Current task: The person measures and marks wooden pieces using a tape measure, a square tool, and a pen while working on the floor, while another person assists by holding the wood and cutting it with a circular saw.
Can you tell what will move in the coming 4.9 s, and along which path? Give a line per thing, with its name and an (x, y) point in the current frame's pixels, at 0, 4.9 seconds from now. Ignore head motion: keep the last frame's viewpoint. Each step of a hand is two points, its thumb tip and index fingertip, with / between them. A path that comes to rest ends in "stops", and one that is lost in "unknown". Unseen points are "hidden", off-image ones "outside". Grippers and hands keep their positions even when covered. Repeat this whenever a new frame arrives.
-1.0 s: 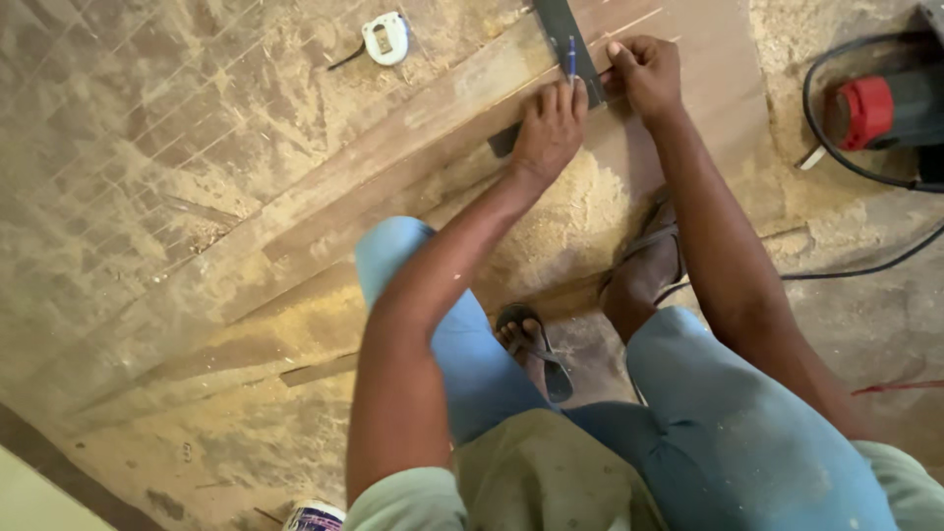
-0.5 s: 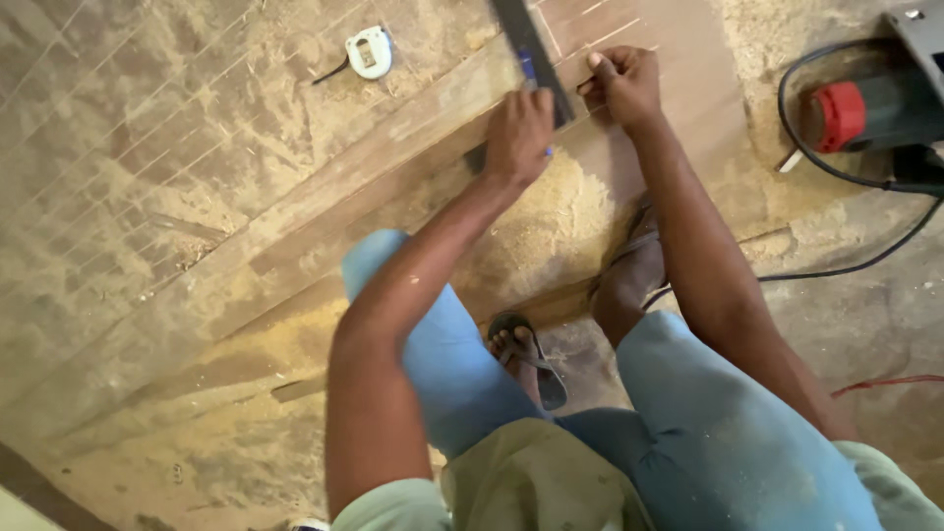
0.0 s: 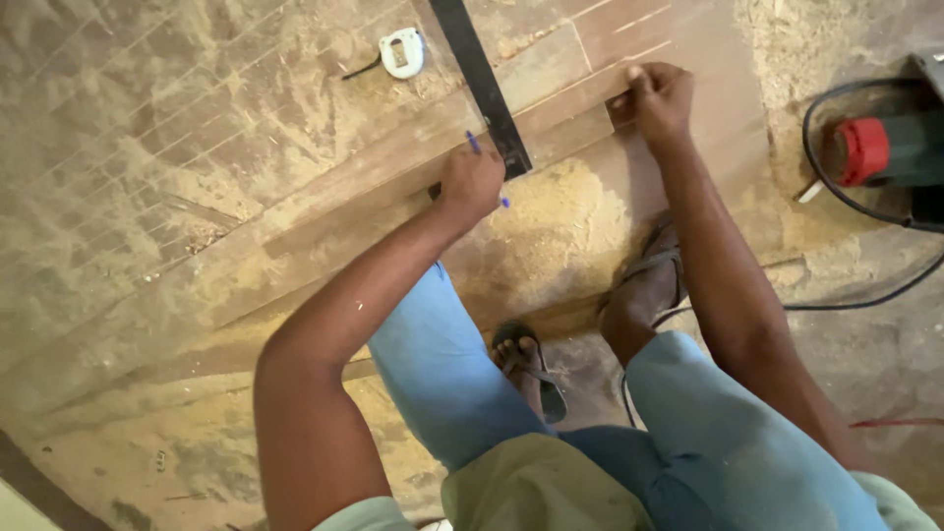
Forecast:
black metal try square: (484, 89) (453, 107)
white tape measure: (401, 53) (482, 162)
blue and white pen: (479, 153) (477, 96)
left hand: (488, 178)/(486, 161) (485, 110)/(484, 111)

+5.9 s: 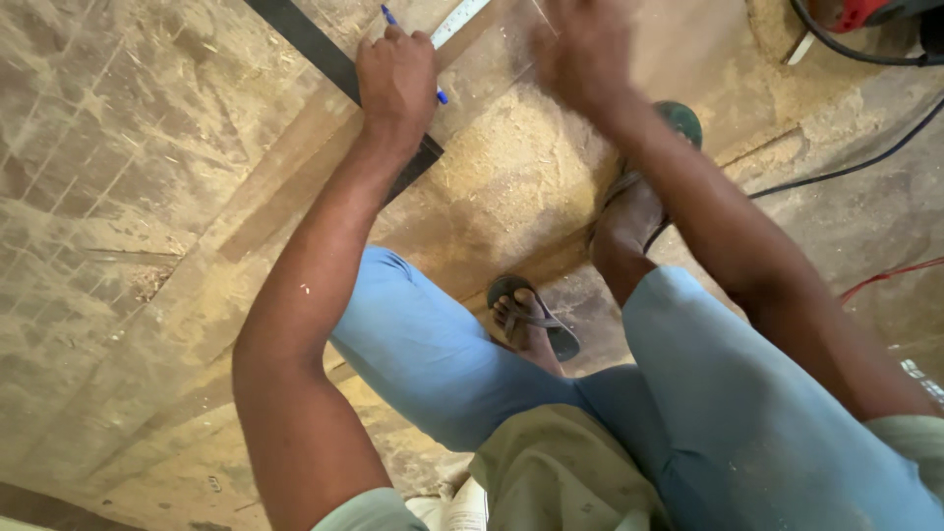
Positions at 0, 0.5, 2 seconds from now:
white tape measure: (431, 89) (427, 118) hidden
blue and white pen: (392, 21) (443, 89) (432, 96)
left hand: (413, 58)/(413, 49) (422, 66)/(421, 53) (452, 65)/(444, 57)

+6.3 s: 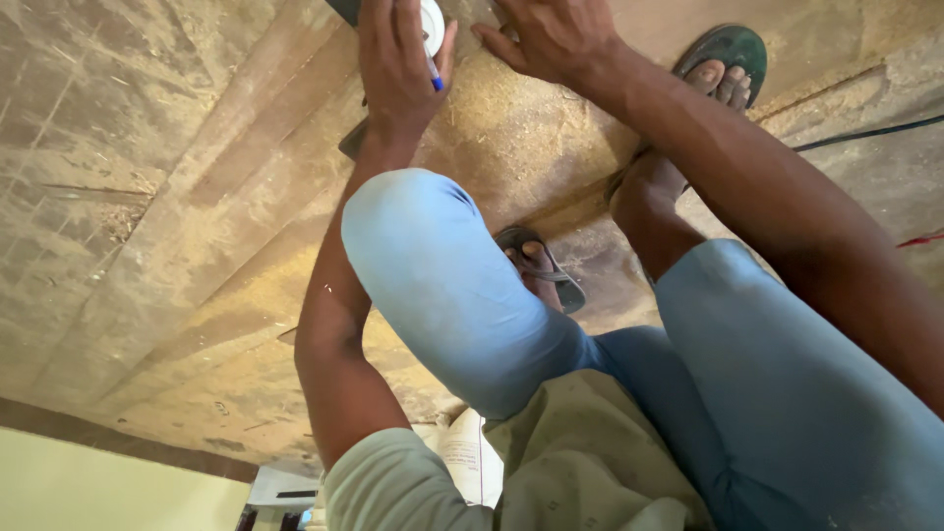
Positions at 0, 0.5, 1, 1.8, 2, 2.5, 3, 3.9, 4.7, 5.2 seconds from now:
black metal try square: (348, 10) (348, 10) (348, 10) outside outside outside outside outside outside outside
white tape measure: (428, 25) (427, 28) (377, 17) (391, 109) (394, 128) (400, 166) stops
blue and white pen: (432, 68) (429, 73) (350, 33) (400, 55) (432, 12) outside outside outside outside outside
left hand: (455, 25)/outside (445, 31)/outside (408, 7)/outside (427, 96)/(420, 62) (458, 64)/(449, 25) (493, 27)/outside (488, 2)/outside (473, 6)/outside (485, 1)/outside outside

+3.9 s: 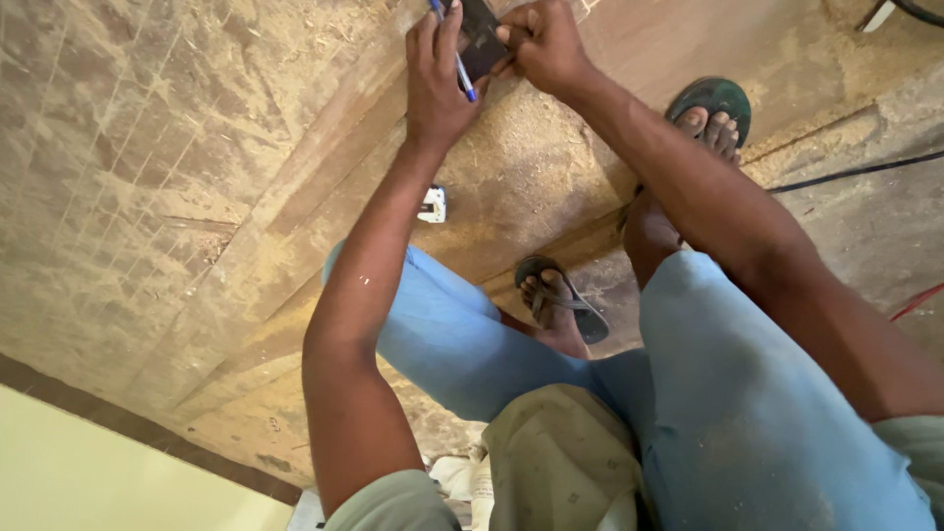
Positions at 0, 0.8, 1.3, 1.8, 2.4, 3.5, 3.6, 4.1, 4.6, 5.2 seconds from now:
black metal try square: (478, 30) (484, 37) (485, 37) (483, 27) outside outside outside outside outside outside
blue and white pen: (456, 56) (464, 63) (464, 62) (466, 54) outside outside outside outside outside outside
left hand: (492, 74)/outside (501, 70)/outside (499, 70)/(469, 4) (491, 54)/(467, 3) (524, 12)/outside (524, 5)/outside (526, 6)/outside (529, 7)/outside stops
right hand: (494, 27)/(488, 42) (497, 14)/(494, 27) (492, 10)/(485, 25) (493, 17)/(486, 22) outside unknown

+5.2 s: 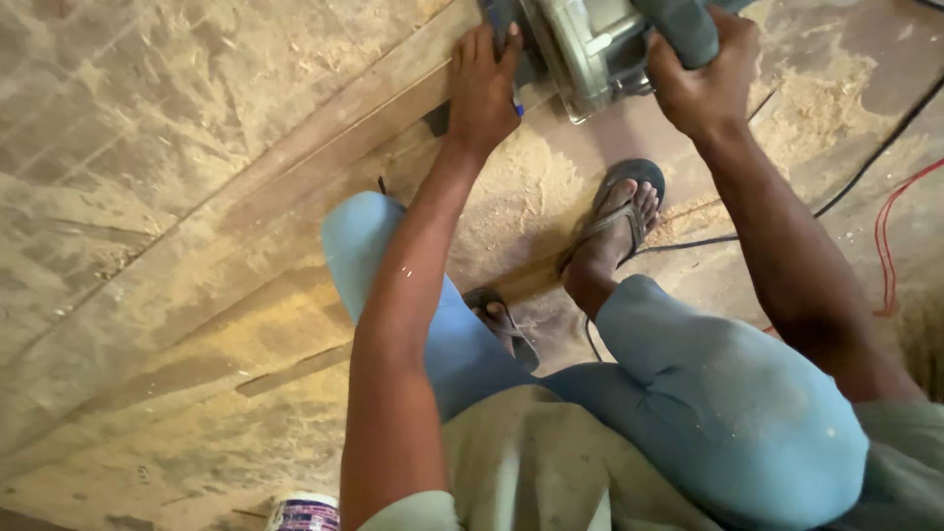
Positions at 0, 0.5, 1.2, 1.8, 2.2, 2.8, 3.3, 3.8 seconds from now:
black metal try square: (503, 18) outside outside outside outside (499, 4) (504, 7) (524, 45)
blue and white pen: (509, 74) (495, 60) (492, 57) (488, 60) (491, 56) (495, 53) (499, 50) (505, 63)
circular saw with red cap: (619, 37) (564, 4) (796, 64) (787, 75) (820, 80) (670, 51) (657, 44) (636, 55)
right hand: (661, 36)/(667, 56) outside (940, 34)/(893, 56) (934, 54)/(882, 73) (938, 47)/(921, 64) (691, 79)/(694, 76) (670, 87)/(673, 94) (674, 73)/(679, 93)

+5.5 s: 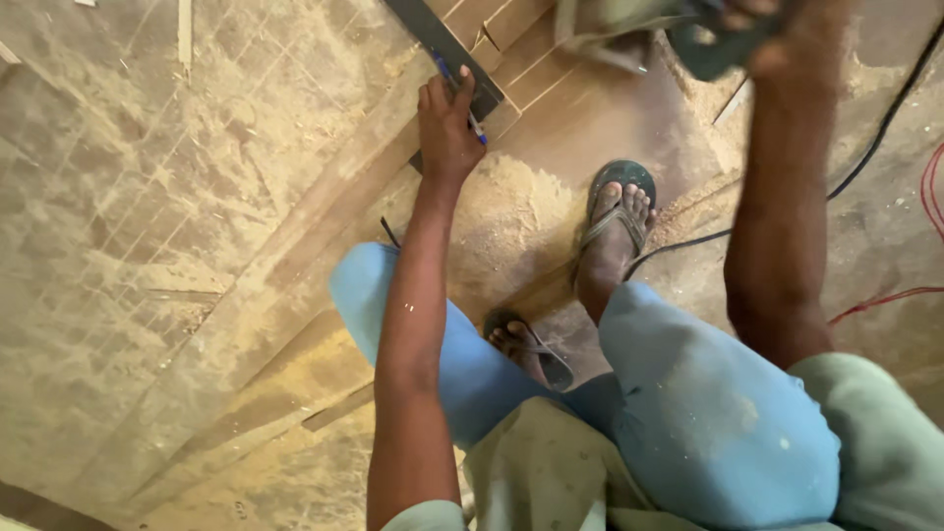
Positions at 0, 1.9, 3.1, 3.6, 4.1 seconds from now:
circular saw with red cap: (671, 27) (825, 72) stops

